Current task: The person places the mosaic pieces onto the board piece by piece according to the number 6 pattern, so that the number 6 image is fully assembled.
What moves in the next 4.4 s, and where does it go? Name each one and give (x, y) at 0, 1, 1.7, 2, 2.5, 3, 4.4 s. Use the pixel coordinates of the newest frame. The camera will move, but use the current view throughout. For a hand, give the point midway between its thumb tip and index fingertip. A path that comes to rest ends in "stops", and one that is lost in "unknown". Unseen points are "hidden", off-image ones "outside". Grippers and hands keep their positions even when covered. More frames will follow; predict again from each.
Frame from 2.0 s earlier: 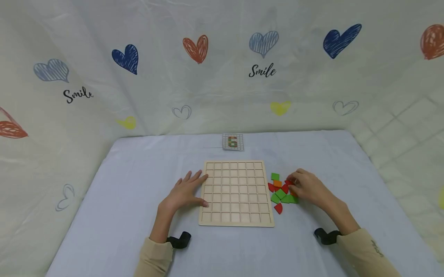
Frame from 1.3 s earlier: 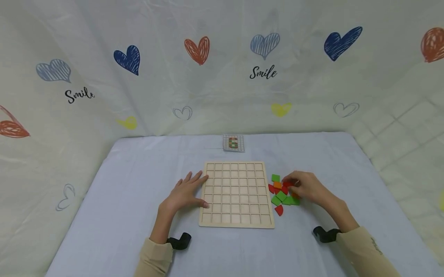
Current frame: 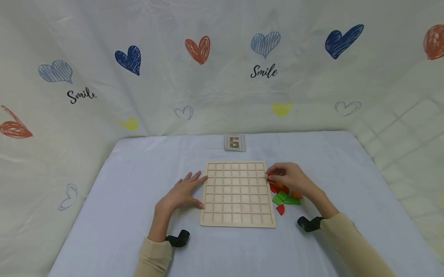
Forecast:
red quarter-circle tile: (269, 177) (250, 175) (244, 174) stops
right hand: (274, 178) (253, 172) (247, 172) (248, 171) (251, 172) (265, 173) (285, 183)

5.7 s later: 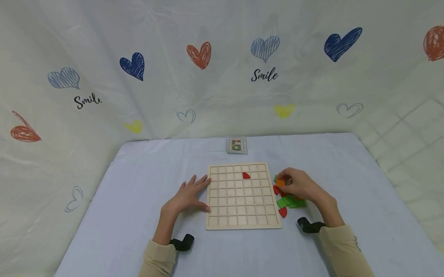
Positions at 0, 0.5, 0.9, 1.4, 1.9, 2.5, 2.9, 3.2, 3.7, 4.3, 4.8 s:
orange square tile: (280, 183) (273, 181) (265, 178) (256, 175) (245, 175) (239, 176) stops
right hand: (284, 185) (276, 181) (271, 179) (261, 175) (250, 176) (243, 177) (242, 177) (243, 177) (249, 176) (264, 176) (278, 177)

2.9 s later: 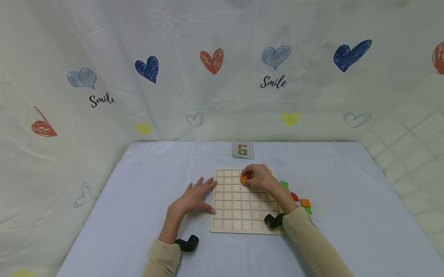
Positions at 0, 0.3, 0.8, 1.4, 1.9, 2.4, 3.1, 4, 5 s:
right hand: (249, 181) (249, 181) (255, 181) (270, 181) (284, 183) (290, 185) (301, 197) (296, 196) (293, 196)

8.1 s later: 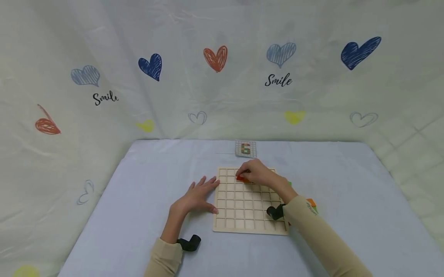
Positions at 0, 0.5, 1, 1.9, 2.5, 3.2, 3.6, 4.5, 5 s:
green square tile: (289, 183) (289, 183) (289, 183) (289, 183) (289, 183) (289, 183) (289, 184) (286, 183) (278, 181)
right hand: (244, 176) (242, 179) (243, 179) (268, 179) (286, 181) (292, 186) (293, 185) (290, 184) (284, 182)

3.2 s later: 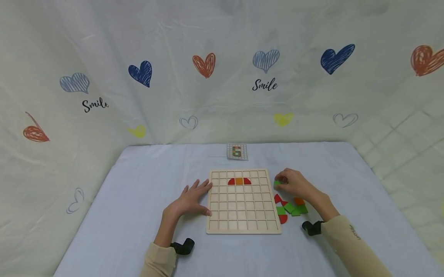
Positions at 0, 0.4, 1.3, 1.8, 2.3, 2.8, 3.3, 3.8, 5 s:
green square tile: (277, 184) (278, 183) (275, 182) (267, 181) (257, 181) (248, 181) (240, 181) (235, 186) (231, 187)
right hand: (281, 185) (282, 184) (279, 183) (273, 181) (264, 182) (255, 182) (246, 183) (240, 186) (240, 187)

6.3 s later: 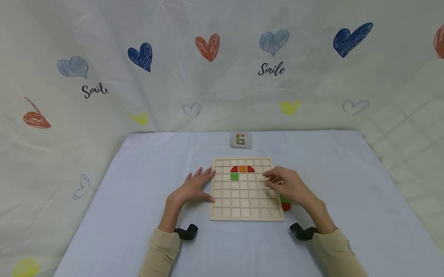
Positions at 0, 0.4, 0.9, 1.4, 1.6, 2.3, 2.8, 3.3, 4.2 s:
orange square tile: (303, 189) (303, 189) (303, 189) (303, 189) (303, 190) (302, 189) (300, 189) (300, 188) (276, 178)
right hand: (272, 181) (287, 179) (301, 184) (310, 190) (309, 191) (307, 192) (304, 190) (304, 186) (283, 178)

